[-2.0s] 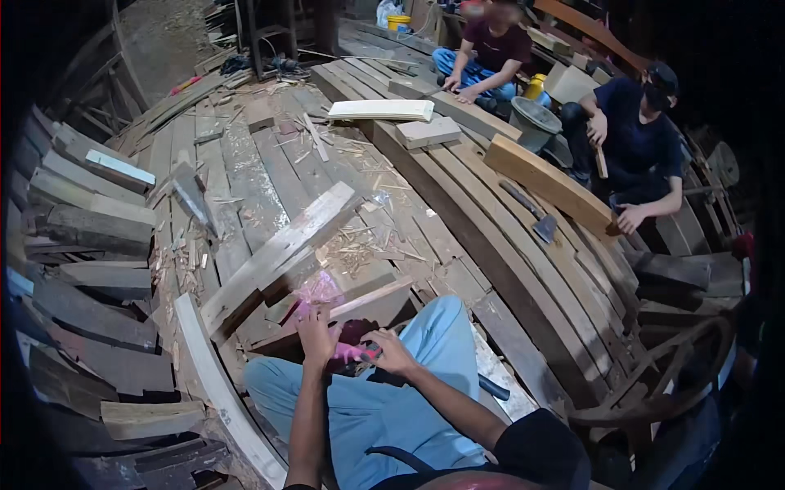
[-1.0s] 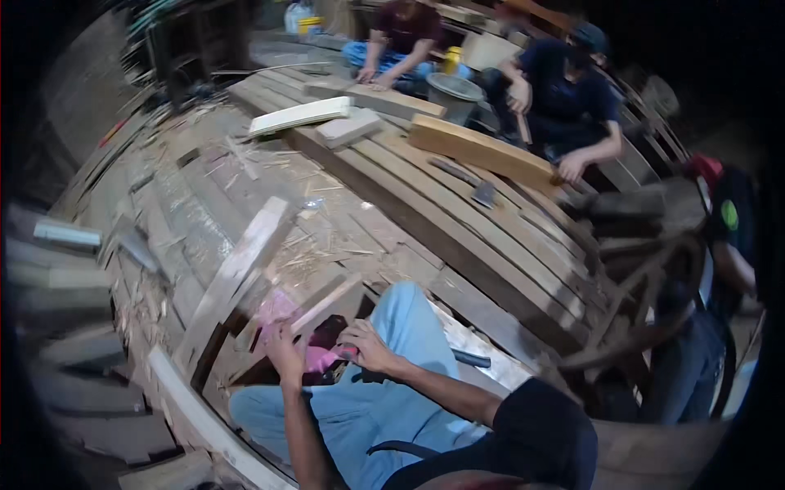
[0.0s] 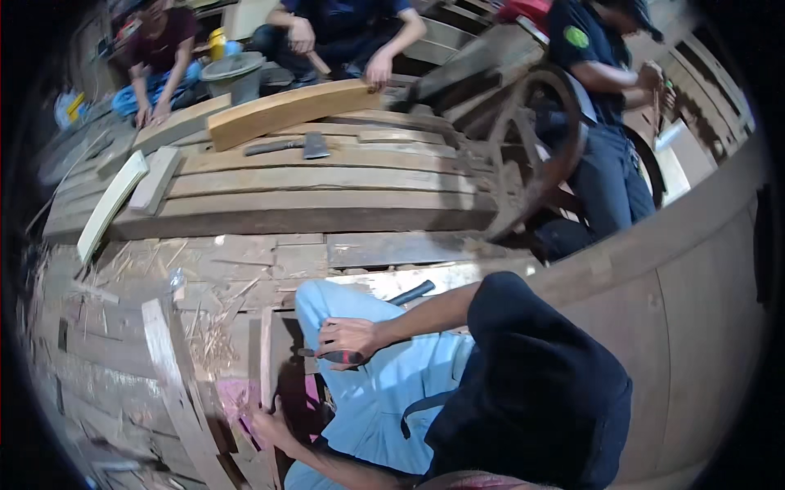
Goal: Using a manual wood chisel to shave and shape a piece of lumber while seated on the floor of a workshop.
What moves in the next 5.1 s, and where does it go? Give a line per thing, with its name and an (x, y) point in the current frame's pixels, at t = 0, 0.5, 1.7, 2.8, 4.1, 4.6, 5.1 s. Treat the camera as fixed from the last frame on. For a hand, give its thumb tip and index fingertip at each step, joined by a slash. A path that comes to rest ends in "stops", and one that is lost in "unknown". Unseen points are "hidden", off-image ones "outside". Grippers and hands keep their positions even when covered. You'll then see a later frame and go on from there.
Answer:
chisel with red and black handle: (326, 355) (320, 357) (324, 366) (333, 361) (328, 391) stops
thin tapered wooden plank: (266, 377) (274, 378) (285, 380) (266, 390) stops
left hand: (279, 398)/(254, 394) (286, 395)/(260, 389) (297, 392)/(277, 391) (284, 412)/(253, 414) (346, 418)/(334, 422) stops
right hand: (336, 367)/(323, 355) (343, 364)/(324, 353) (346, 379)/(332, 366) (340, 370)/(321, 360) (407, 371)/(376, 334) unknown

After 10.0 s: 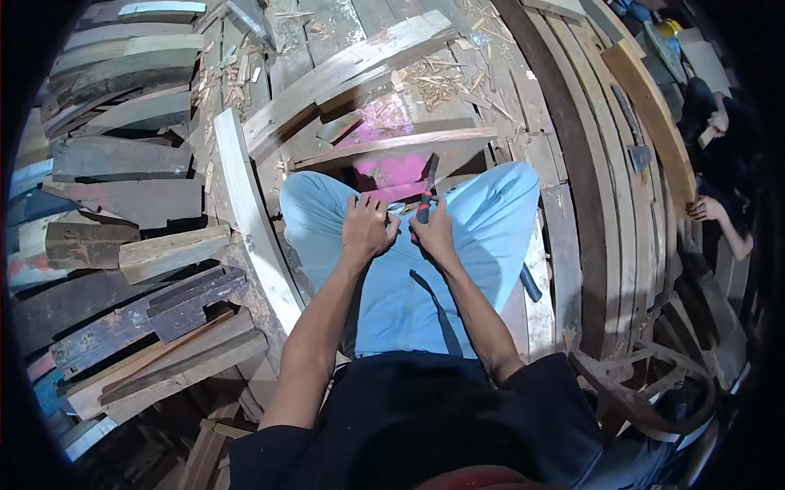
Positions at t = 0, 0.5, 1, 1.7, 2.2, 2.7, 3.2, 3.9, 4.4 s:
chisel with red and black handle: (427, 196) (438, 196) (498, 194) (467, 188) (466, 187) (458, 181) (456, 177) stops
left hand: (393, 218)/(382, 209) (397, 204)/(388, 187) (396, 162)/(384, 139) (399, 150)/(385, 132) (399, 148)/(386, 131) (400, 147)/(386, 132) (402, 150)/(388, 135) (402, 157)/(387, 139) (398, 154)/(381, 141)
right hand: (411, 219)/(431, 199) (440, 202)/(438, 210) (492, 214)/(487, 215) (458, 205)/(473, 195) (457, 206)/(473, 193) (450, 200)/(466, 189) (447, 196)/(462, 182) (441, 198)/(457, 186) (440, 198)/(457, 183)

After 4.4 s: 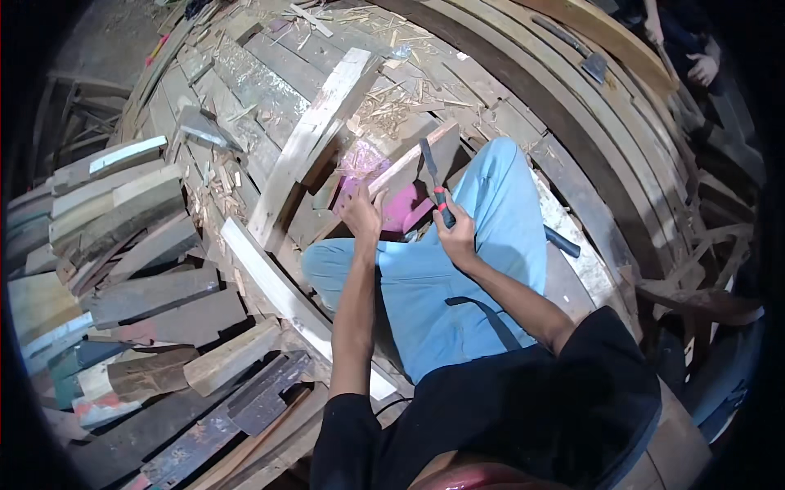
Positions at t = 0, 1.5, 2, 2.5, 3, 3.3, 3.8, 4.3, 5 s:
chisel with red and black handle: (438, 187) (430, 190) (424, 183) (434, 163) (436, 169) (387, 200) (437, 167) (440, 165) (454, 155)
left hand: (385, 192)/(366, 188) (374, 190)/(356, 173) (374, 185)/(356, 172) (380, 188)/(363, 176) (379, 187)/(364, 173) (374, 192)/(360, 181) (381, 189)/(366, 180) stops
right hand: (438, 211)/(446, 190) (428, 214)/(435, 203) (422, 207)/(427, 187) (427, 188)/(439, 170) (432, 194)/(440, 180) (410, 225)/(408, 201) (447, 187)/(448, 173) (442, 186)/(447, 170) (450, 178)/(460, 164)

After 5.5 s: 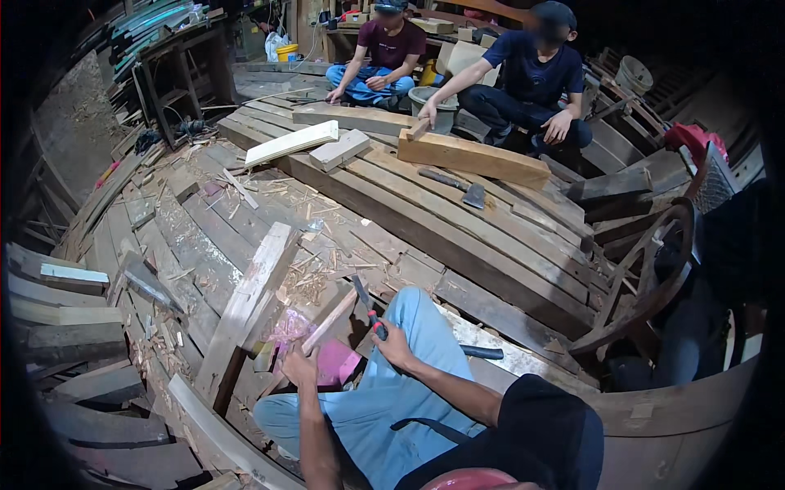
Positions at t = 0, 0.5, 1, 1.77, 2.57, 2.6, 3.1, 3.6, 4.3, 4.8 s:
chisel with red and black handle: (372, 311) (371, 312) (359, 325) (372, 328) (382, 312) (379, 312) (373, 328) (379, 325) (374, 344) (383, 326)
right hand: (371, 335)/(377, 322) (372, 333)/(386, 311) (368, 338)/(367, 325) (386, 335)/(384, 326) (389, 323)/(390, 312) (387, 327)/(386, 317) (387, 336)/(385, 327) (390, 338)/(389, 326) (389, 351)/(388, 344) (387, 341)/(389, 333)

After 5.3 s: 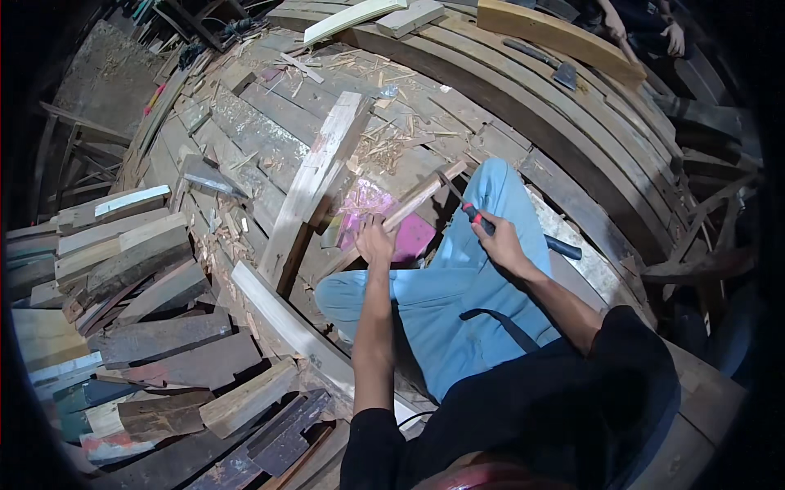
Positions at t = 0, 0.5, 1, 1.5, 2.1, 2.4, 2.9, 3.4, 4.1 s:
chisel with red and black handle: (466, 205) (463, 221) (468, 206) (461, 205) (455, 218) (453, 207) stops
right hand: (475, 225)/(478, 212) (468, 244)/(470, 229) (481, 224)/(481, 208) (462, 229)/(464, 214) (449, 240)/(451, 231) (446, 242)/(449, 232) stops

